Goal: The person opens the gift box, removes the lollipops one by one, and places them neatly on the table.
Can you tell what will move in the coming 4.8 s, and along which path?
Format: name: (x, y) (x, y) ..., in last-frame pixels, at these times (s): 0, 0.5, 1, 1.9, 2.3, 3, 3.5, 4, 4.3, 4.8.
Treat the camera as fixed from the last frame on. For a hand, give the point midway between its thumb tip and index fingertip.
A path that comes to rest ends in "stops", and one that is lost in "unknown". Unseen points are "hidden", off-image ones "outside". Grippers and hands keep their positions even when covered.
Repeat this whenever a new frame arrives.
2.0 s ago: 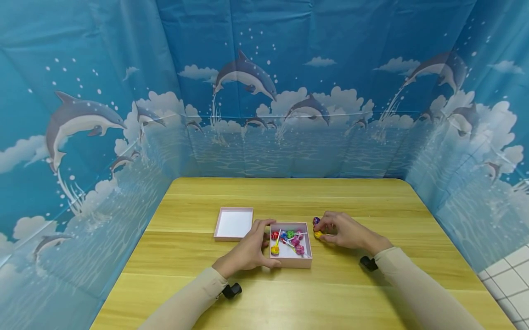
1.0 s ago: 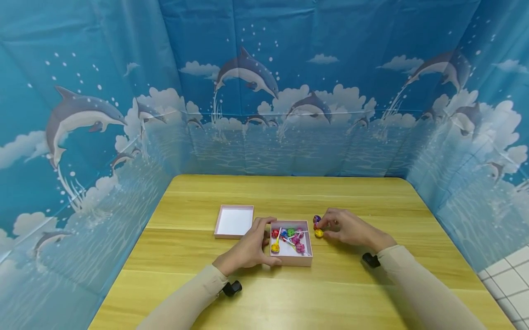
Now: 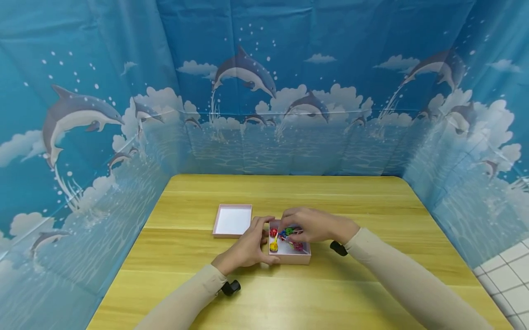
yellow lollipop: (274, 247) (274, 247) (277, 247) (279, 234) (287, 230) (304, 225) (312, 225) (319, 231) (320, 234) (318, 240)
right hand: (291, 236) (285, 247) (284, 250) (284, 237) (292, 232) (310, 227) (318, 228) (326, 233) (327, 236) (326, 241)

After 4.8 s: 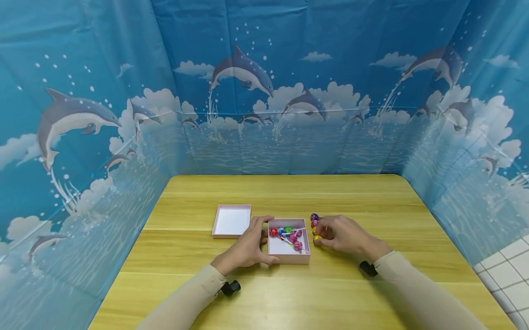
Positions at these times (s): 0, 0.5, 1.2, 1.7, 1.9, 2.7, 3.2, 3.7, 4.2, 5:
right hand: (325, 240) (326, 240) (316, 230) (304, 235) (302, 238) (299, 238) (299, 237) (299, 236) (301, 234) (305, 233)

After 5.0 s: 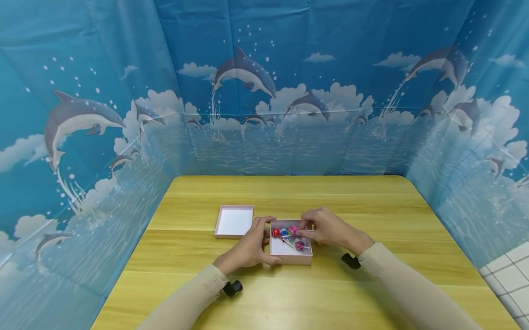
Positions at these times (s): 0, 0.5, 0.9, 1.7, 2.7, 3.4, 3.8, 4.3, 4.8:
bright pink lollipop: (293, 230) (298, 229) (303, 228) (316, 229) (323, 242) (323, 249) stops
right hand: (307, 234) (313, 233) (317, 232) (325, 228) (332, 243) (331, 249) stops

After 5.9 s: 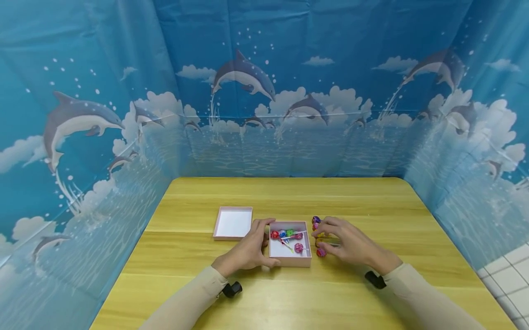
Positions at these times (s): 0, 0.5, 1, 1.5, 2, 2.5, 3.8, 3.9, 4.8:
pink lollipop: (298, 247) (298, 247) (298, 247) (296, 245) (294, 245) (294, 243) (299, 228) (300, 226) (331, 216)
right hand: (323, 240) (310, 243) (309, 246) (303, 240) (302, 243) (303, 240) (314, 229) (316, 229) (347, 219)

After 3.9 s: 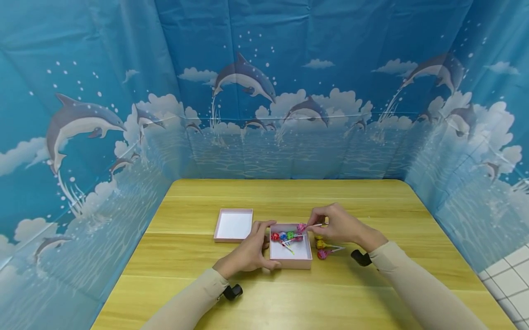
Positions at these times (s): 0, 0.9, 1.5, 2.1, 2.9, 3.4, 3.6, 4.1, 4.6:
pink lollipop: (301, 227) (331, 218) (342, 220) stops
right hand: (316, 230) (347, 221) (358, 221) (357, 224) (337, 218) (303, 241) (297, 241) (283, 245) (287, 249)

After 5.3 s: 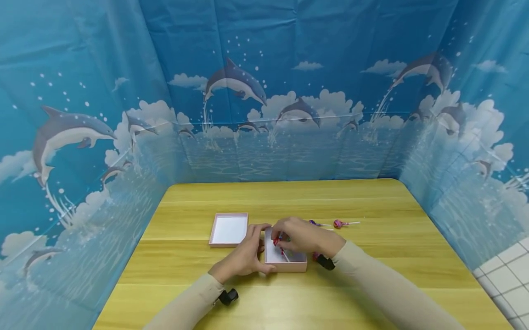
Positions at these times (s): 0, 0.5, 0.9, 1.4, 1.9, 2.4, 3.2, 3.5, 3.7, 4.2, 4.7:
red lollipop: (276, 242) (285, 230) (302, 223) (323, 220) (336, 222) (342, 227) stops
right hand: (283, 243) (292, 231) (308, 226) (328, 222) (342, 224) (347, 228) (349, 232) (348, 231) (348, 231) (348, 229) (342, 228)

